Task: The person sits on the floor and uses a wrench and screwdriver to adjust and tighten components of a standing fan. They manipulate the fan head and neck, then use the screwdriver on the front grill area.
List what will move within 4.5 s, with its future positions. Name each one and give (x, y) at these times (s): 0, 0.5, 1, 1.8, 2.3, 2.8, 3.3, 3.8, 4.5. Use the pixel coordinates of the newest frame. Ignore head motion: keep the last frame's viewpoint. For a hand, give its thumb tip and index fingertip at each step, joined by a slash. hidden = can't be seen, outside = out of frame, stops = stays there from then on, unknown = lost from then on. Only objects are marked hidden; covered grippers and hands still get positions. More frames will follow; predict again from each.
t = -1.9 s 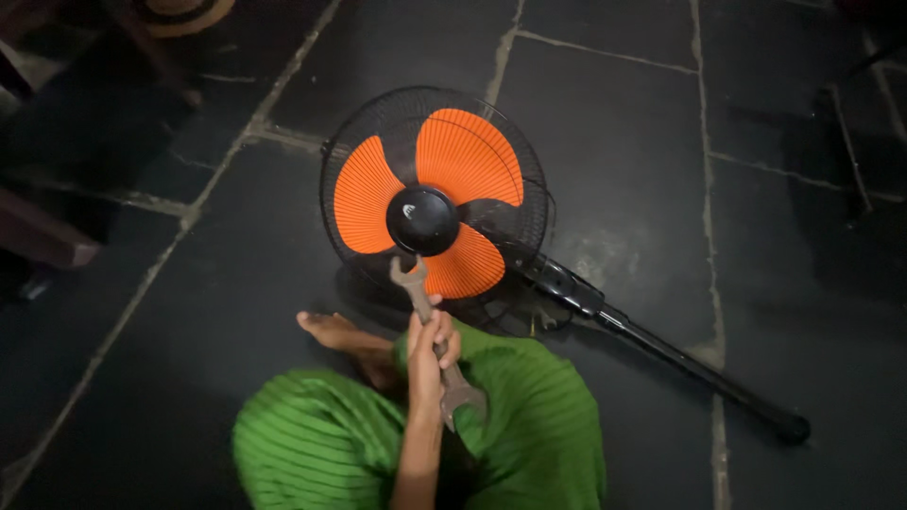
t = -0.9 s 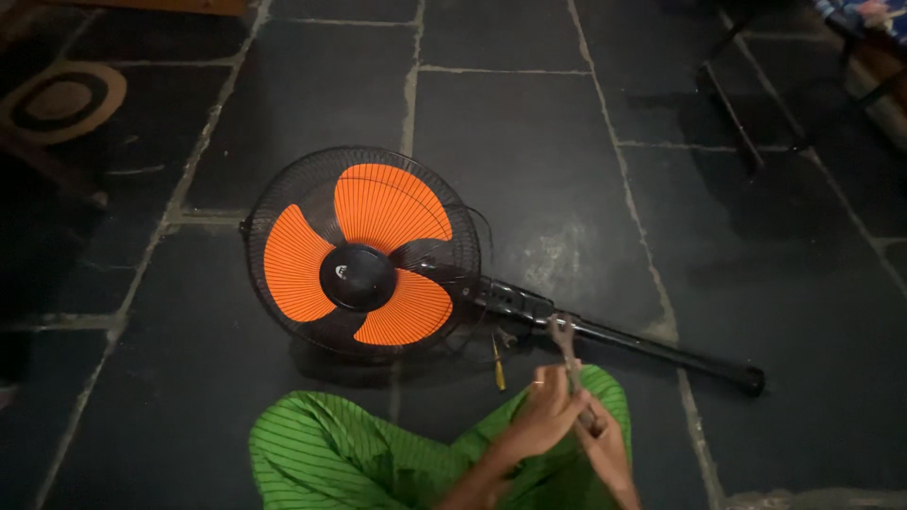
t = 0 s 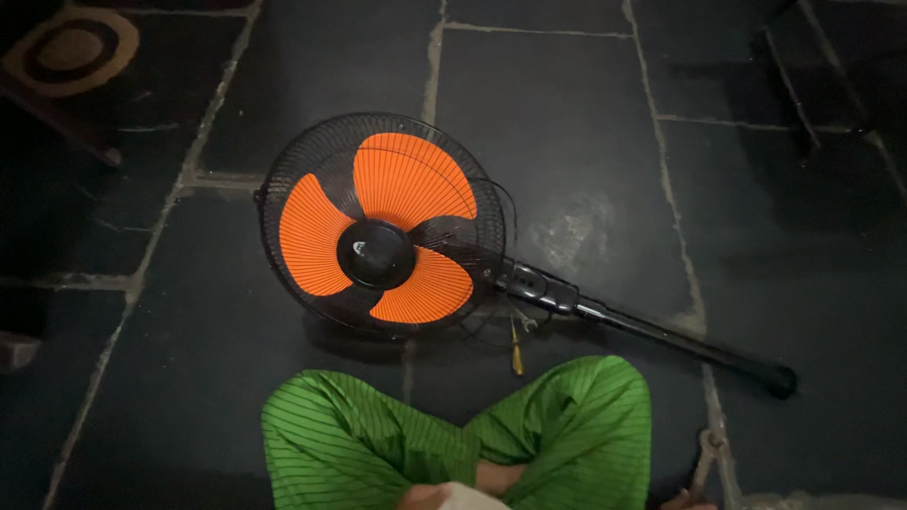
large rusty wrench: (700, 479) (709, 461) stops
yellow-handled screwdriver: (516, 350) (516, 350) (512, 350) (476, 351) (474, 355) (470, 368) stops
black fan pole: (686, 344) (686, 344) (686, 344) (686, 344) (689, 345) (686, 341) (688, 349) (681, 364) (683, 365)
left hand: (533, 447)/(524, 460) (478, 397)/(479, 401) (423, 342)/(423, 341) (481, 356)/(488, 360) (465, 364)/(467, 354) (461, 333)/(449, 323) (296, 312)/(300, 326) (344, 294)/(315, 296) (514, 278)/(509, 290)
right hand: (666, 441)/(670, 441) (645, 396)/(652, 391) (495, 370)/(526, 340) (472, 386)/(480, 361) (581, 328)/(604, 294) (560, 324)/(579, 286) (513, 315)/(519, 277) (505, 313)/(524, 274) (521, 318)/(523, 284)

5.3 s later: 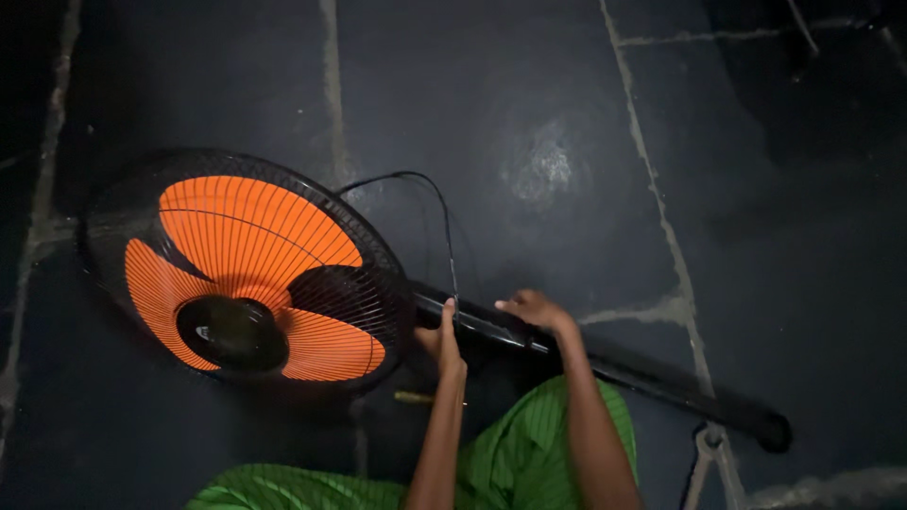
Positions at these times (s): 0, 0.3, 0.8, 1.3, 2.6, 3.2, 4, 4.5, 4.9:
right hand: (496, 301)/(513, 312) (495, 306)/(516, 314) (499, 308)/(508, 310) (503, 310)/(518, 319) (503, 304)/(525, 317) (516, 312)/(509, 313) (518, 319)/(513, 321) (505, 303)/(522, 303) (504, 309)/(506, 309)

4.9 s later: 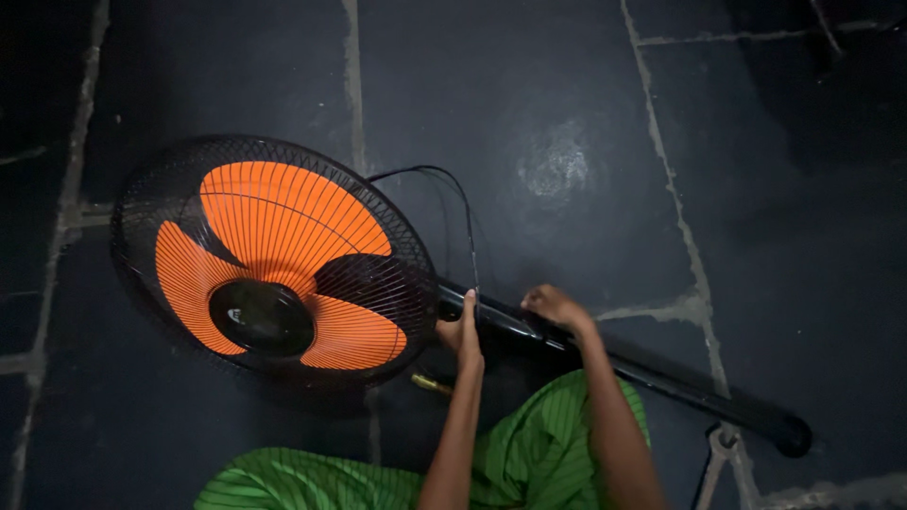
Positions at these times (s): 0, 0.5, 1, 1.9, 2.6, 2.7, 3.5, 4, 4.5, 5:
left hand: (469, 293)/(461, 297) (468, 293)/(454, 295) (469, 295)/(455, 299) (468, 294)/(439, 301) (469, 295)/(458, 301) (469, 295)/(457, 300) (469, 294)/(452, 299) (468, 293)/(452, 294) (468, 295)/(458, 297) (469, 295)/(437, 302)
right hand: (520, 303)/(521, 303) (513, 307)/(526, 305) (516, 308)/(524, 307) (524, 304)/(525, 301) (521, 304)/(532, 302) (523, 309)/(532, 303) (527, 314)/(514, 311) (532, 283)/(531, 291) (518, 308)/(517, 312) (515, 303)/(532, 312)

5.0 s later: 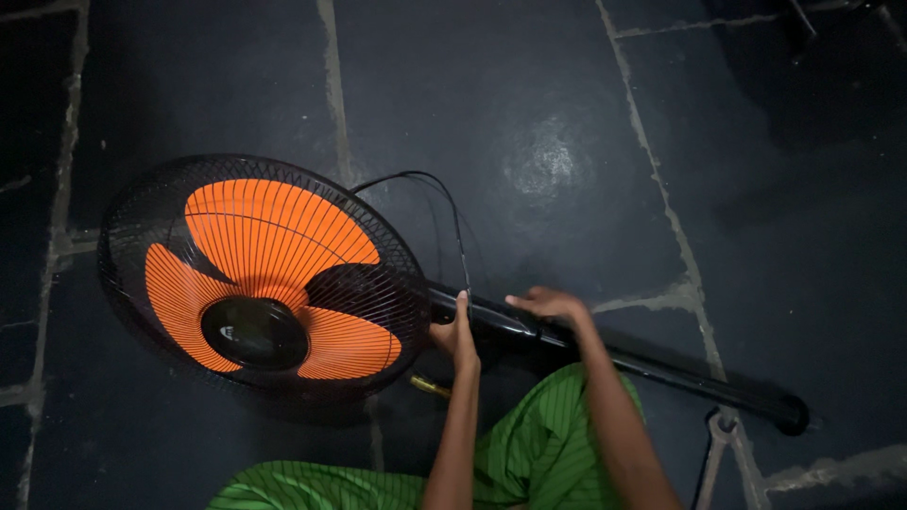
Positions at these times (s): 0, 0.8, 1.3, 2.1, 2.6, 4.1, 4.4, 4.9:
black fan head with orange blades: (254, 331) (256, 333) (256, 331) (259, 333) (252, 326) (264, 328) (271, 316) (271, 316)
black fan pole: (677, 377) (677, 377) (677, 377) (674, 376) (706, 384) (769, 426) (727, 433) (777, 447)
left hand: (462, 293)/(431, 302) (461, 293)/(441, 298) (461, 293)/(448, 298) (463, 292)/(453, 297) (455, 290)/(436, 299) (459, 305)/(448, 304) (465, 344)/(443, 334) (437, 373)/(418, 349)
right hand: (510, 299)/(528, 306) (518, 292)/(510, 287) (509, 289)/(527, 306) (543, 352)/(546, 316) (578, 358)/(580, 318) (735, 393)/(777, 393) (694, 402)/(730, 400) (737, 394)/(786, 399)

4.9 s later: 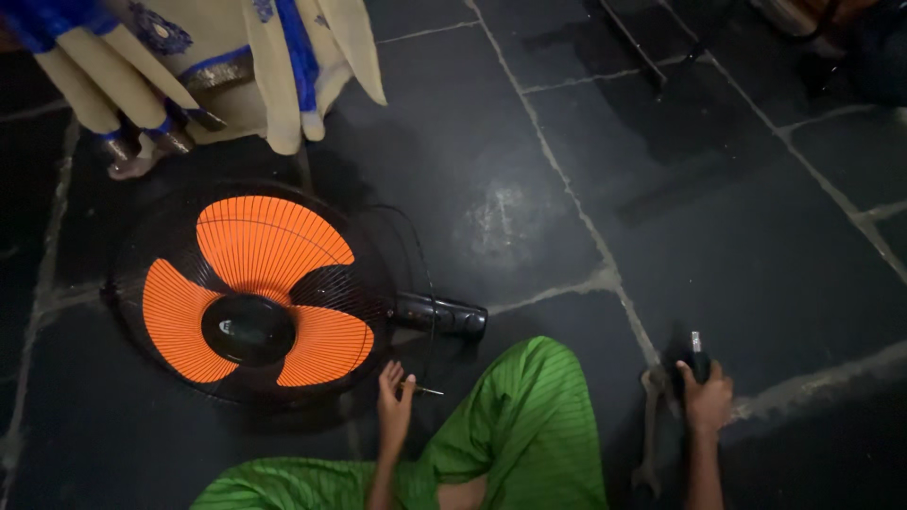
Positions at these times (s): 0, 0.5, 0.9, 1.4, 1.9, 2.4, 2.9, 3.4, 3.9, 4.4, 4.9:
black fan head with orange blades: (248, 329) (248, 329) (248, 329) (248, 329) (248, 329) (248, 329) (271, 331) (281, 318) (284, 311) (285, 302) (292, 280)
black fan pole: (700, 382) (725, 409) (740, 466) (755, 470) (760, 465) (753, 447) (689, 413) stops
left hand: (411, 374)/(392, 357) (414, 376)/(396, 358) (415, 377)/(394, 358) (419, 374)/(399, 355) (417, 375)/(397, 356) (410, 376)/(393, 358) (320, 401)/(314, 389) (261, 395)/(282, 392) (247, 405)/(278, 386) (240, 399)/(275, 382) (243, 389)/(275, 378)
right hand: (672, 353)/(711, 350) (687, 391)/(754, 382) (700, 454)/(775, 456) (702, 458)/(781, 462) (700, 460)/(781, 459) (702, 441)/(764, 428) (471, 350)/(488, 317) (432, 356)/(440, 298) (459, 334)/(443, 284) (457, 329)/(448, 285) (451, 327)/(446, 279)

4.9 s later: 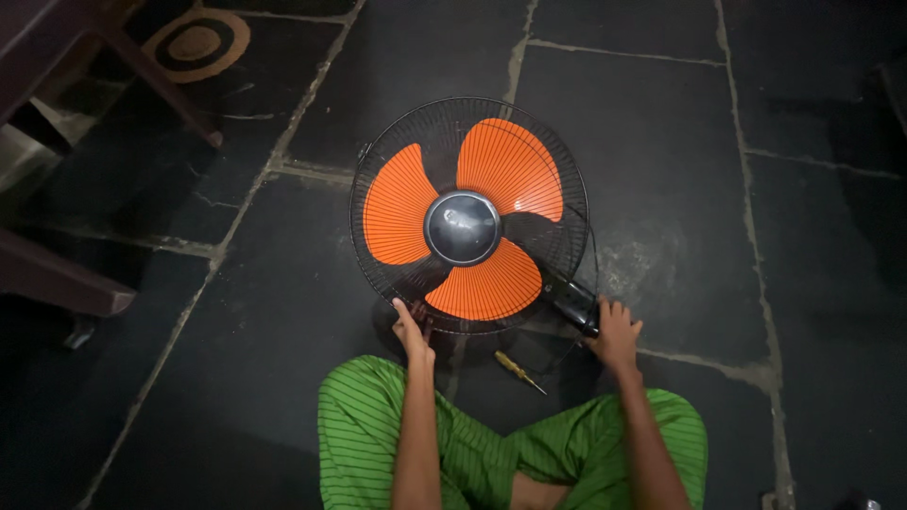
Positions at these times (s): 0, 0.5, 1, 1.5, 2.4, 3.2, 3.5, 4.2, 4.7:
small steel wrench: hidden (566, 338) (566, 338) (537, 329) (738, 484) (746, 482) stops
yellow-handled screwdriver: (519, 373) (519, 373) (519, 373) (519, 373) (519, 373) (519, 373) (510, 378) (681, 339) (682, 328)
black fan head with orange blades: (463, 228) (482, 208) (498, 193) (507, 184) (527, 167) (493, 191) (492, 193) (502, 195) (507, 217)
left hand: (395, 295)/(416, 300) (417, 283)/(418, 283) (428, 266)/(421, 263) (445, 249)/(439, 256) (468, 219)/(449, 229) (428, 272)/(420, 266) (429, 276)/(419, 269) (405, 243)/(379, 232) (442, 266)/(379, 262)
right hand: (582, 337)/(601, 292) (591, 335)/(600, 286) (600, 333)/(615, 294) (549, 355)/(551, 328) (739, 491)/(756, 497) (527, 399)/(536, 384) (518, 381)/(519, 374) (677, 315)/(665, 311) (682, 303)/(683, 300)

